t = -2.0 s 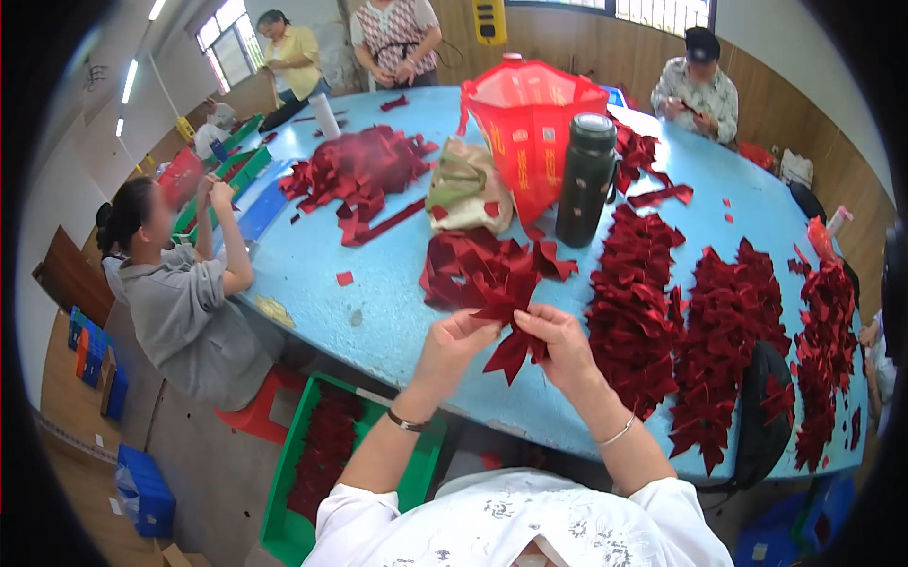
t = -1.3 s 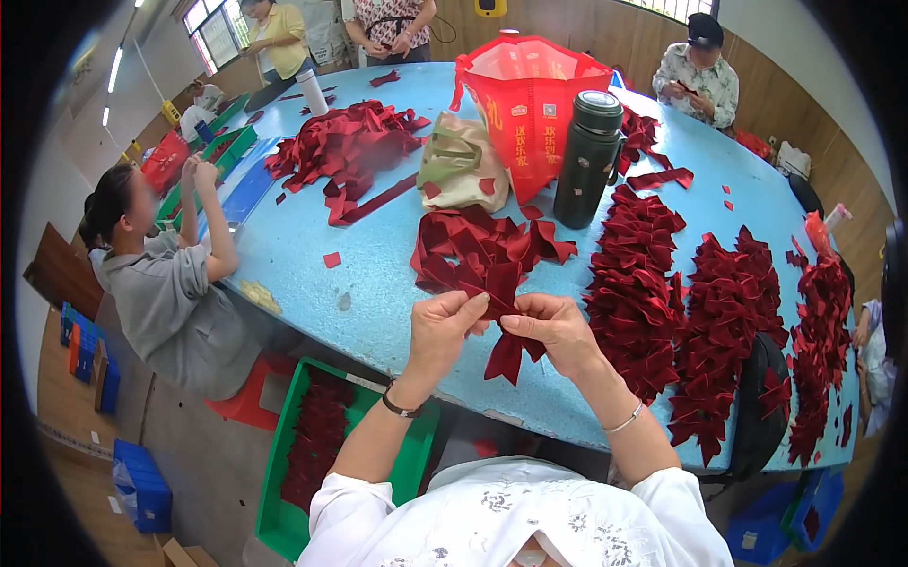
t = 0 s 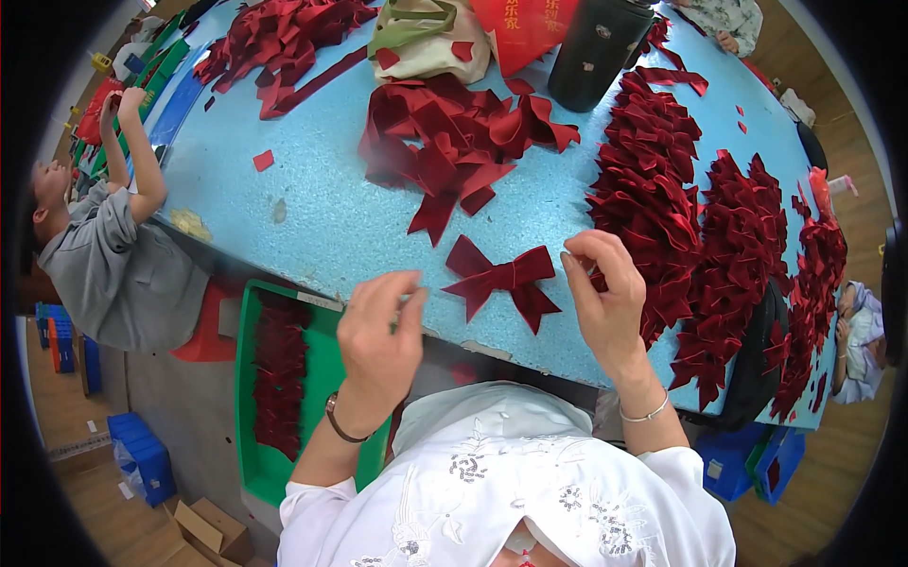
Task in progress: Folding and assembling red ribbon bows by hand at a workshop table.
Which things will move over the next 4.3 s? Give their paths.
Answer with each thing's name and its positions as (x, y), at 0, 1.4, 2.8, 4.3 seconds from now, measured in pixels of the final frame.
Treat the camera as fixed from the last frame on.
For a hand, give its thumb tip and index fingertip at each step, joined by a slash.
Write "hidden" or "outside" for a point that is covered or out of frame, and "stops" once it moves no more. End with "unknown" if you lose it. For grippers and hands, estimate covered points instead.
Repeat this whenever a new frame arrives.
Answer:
dark red ribbon bow: (501, 278) (501, 278) (509, 294) (520, 258)
left hand: (425, 290)/(419, 269) (425, 283)/(420, 270) (522, 295)/(519, 285) (531, 259)/(527, 264)
right hand: (564, 259)/(571, 238) (587, 272)/(589, 255) (565, 277)/(565, 268) (556, 243)/(548, 251)

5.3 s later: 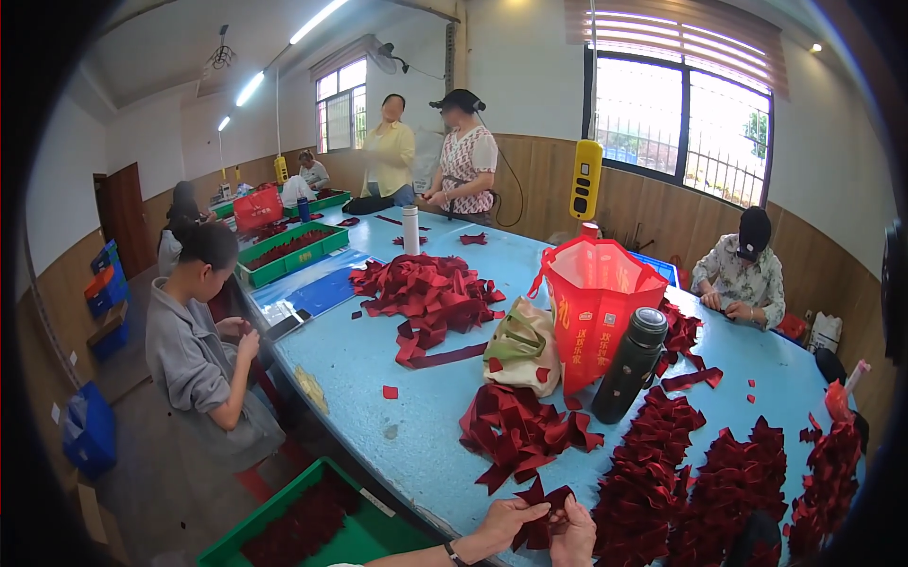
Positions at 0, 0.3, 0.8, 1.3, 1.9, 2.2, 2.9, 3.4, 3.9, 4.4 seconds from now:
dark red ribbon bow: (541, 513) (540, 512) (541, 511) (538, 517) (525, 517) (528, 530) (533, 529) (528, 539) (523, 521) (531, 535)
left hand: (544, 505)/(546, 509) (544, 505)/(546, 509) (544, 502)/(544, 507) (543, 508)/(548, 513) (532, 514)/(530, 523) (538, 529)/(535, 537) (540, 528)/(537, 531) (538, 537)/(530, 542) (530, 517)/(526, 523) (534, 531)/(532, 537)
right hand: (570, 497)/(564, 504) (572, 496)/(565, 504) (573, 495)/(564, 503) (573, 501)/(566, 507) (567, 503)/(563, 499) (555, 521)/(554, 520) (545, 520)/(544, 523) (556, 523)/(552, 532) (605, 508)/(599, 508) (560, 526)/(560, 519)

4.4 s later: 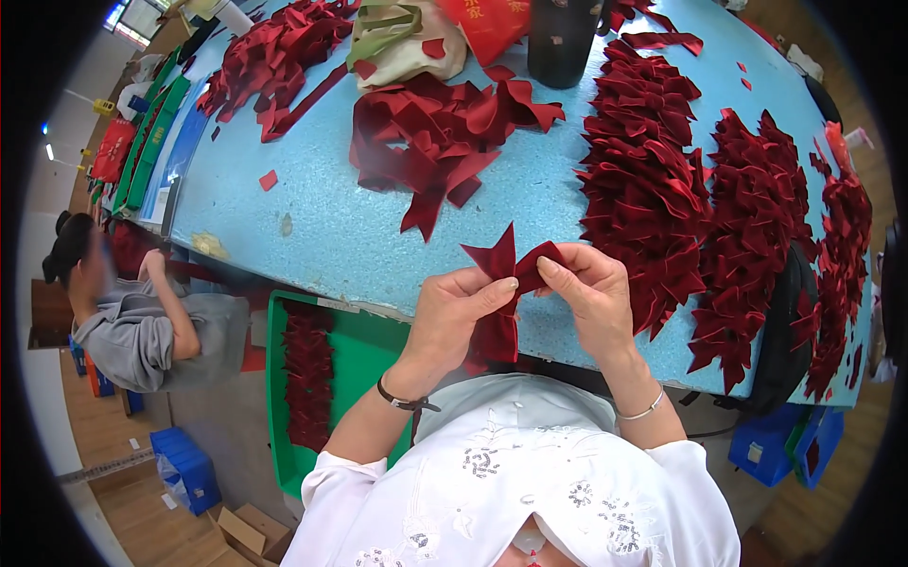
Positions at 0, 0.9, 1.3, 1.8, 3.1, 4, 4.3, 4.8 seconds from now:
dark red ribbon bow: (508, 285) (504, 283) (506, 285) (499, 268) (493, 280) (493, 279) (488, 274) (493, 285)
left hand: (507, 284)/(508, 293) (507, 287)/(505, 294) (497, 291)/(494, 300) (498, 263)/(501, 266) (506, 281)/(501, 259) (493, 268)/(486, 255) (494, 268)/(485, 249) (507, 291)/(496, 259)
right hand: (541, 268)/(538, 254) (541, 245)/(536, 242) (539, 242)/(533, 248) (532, 297)/(529, 294) (529, 291)/(533, 280) (531, 290)/(529, 274) (560, 280)/(561, 266) (538, 299)/(538, 290)

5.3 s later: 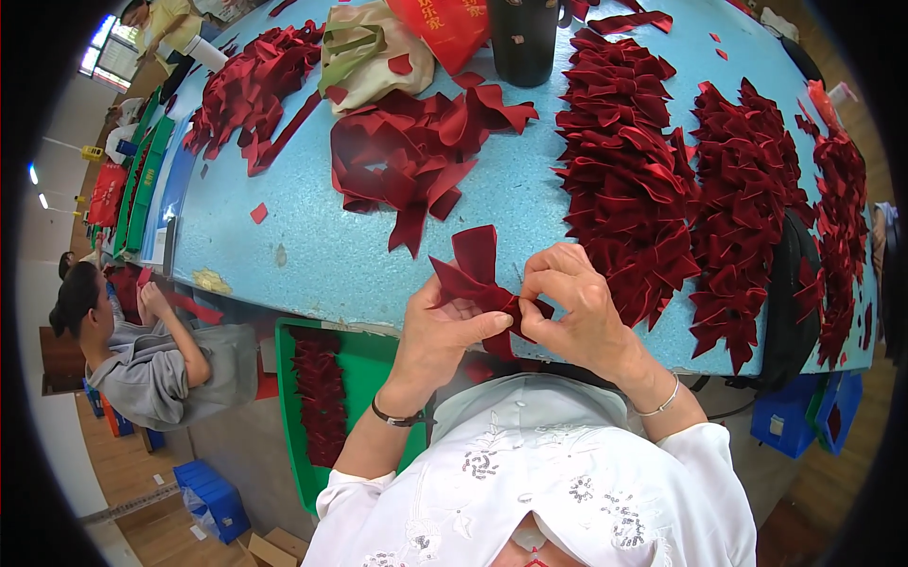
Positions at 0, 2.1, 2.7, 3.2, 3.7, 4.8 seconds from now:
dark red ribbon bow: (490, 295) (501, 272) (483, 278) (494, 278) (494, 287) (504, 276)
left hand: (505, 318)/(488, 273) (489, 268)/(490, 259) (478, 273)/(476, 271) (471, 277)/(477, 272) (475, 275)/(464, 264) (481, 262)/(468, 258)
right hand: (534, 303)/(534, 298) (517, 259)/(521, 254) (518, 267)/(530, 257) (504, 288)/(504, 284) (502, 300)/(505, 297) (511, 291)/(521, 287)

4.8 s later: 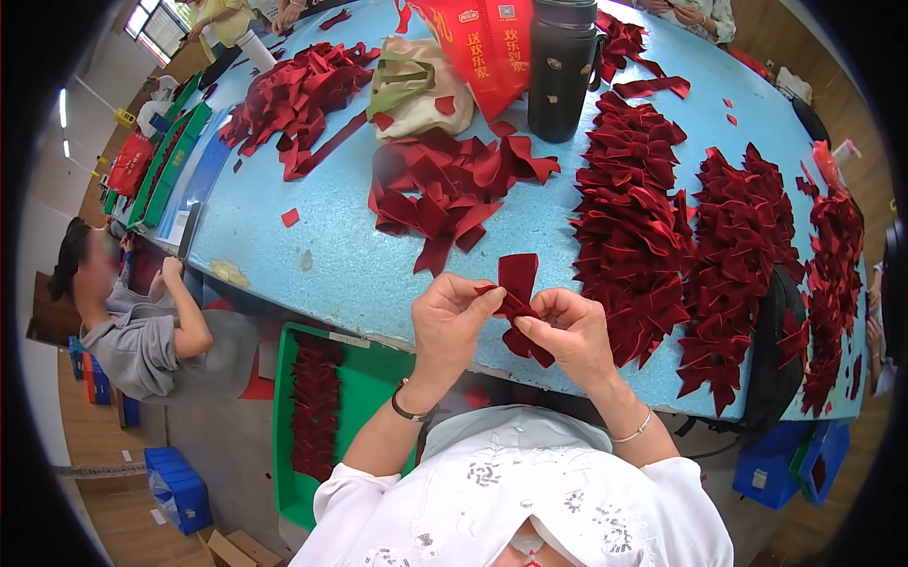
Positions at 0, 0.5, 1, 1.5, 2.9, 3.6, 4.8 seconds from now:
dark red ribbon bow: (516, 306) (516, 305) (528, 295) (523, 296) (474, 304) (476, 304) (483, 305)
left hand: (498, 292)/(487, 287) (466, 271)/(456, 268) (499, 295)/(500, 283) (507, 319)/(504, 315) (457, 318)/(438, 302) (451, 315)/(451, 295) (481, 317)/(477, 296)
right hand: (521, 320)/(529, 318) (524, 317)/(527, 312) (535, 302)/(538, 294) (533, 298)/(535, 293) (483, 351)/(471, 313) (476, 366)/(461, 326) (494, 280)/(490, 275)

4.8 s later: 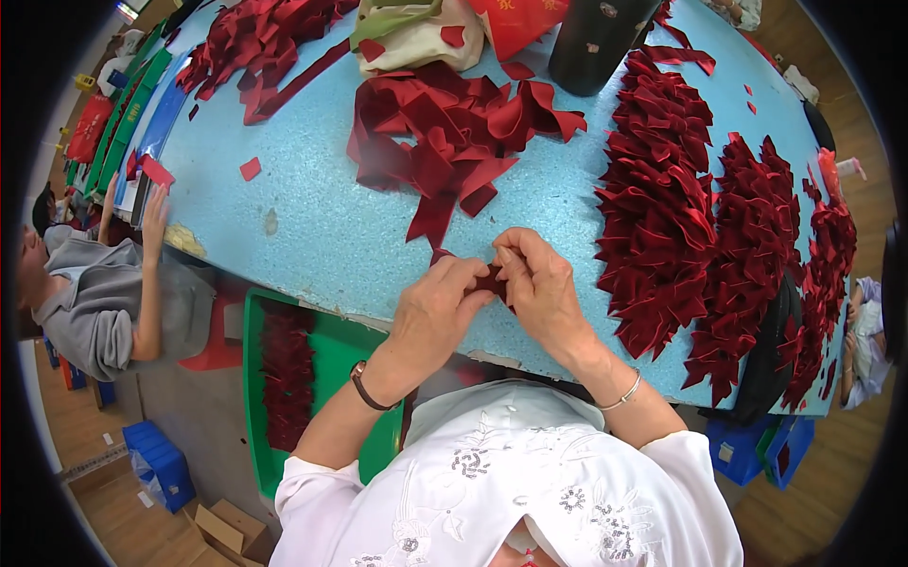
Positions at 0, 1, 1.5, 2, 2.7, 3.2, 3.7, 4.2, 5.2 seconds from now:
left hand: (486, 295)/(483, 271) (480, 281)/(478, 271) (497, 288)/(478, 272) (499, 299)/(495, 275) (501, 297)/(502, 278) (464, 274)/(471, 250) (444, 289)/(441, 271) (461, 318)/(450, 313) (444, 323)/(448, 311)
right hand: (504, 251)/(498, 244) (491, 261)/(485, 265) (539, 276)/(535, 278) (593, 292)/(585, 294) (602, 285)/(595, 286) (595, 293)/(590, 292) (549, 321)/(550, 314) (517, 341)/(512, 321) (554, 306)/(550, 293)

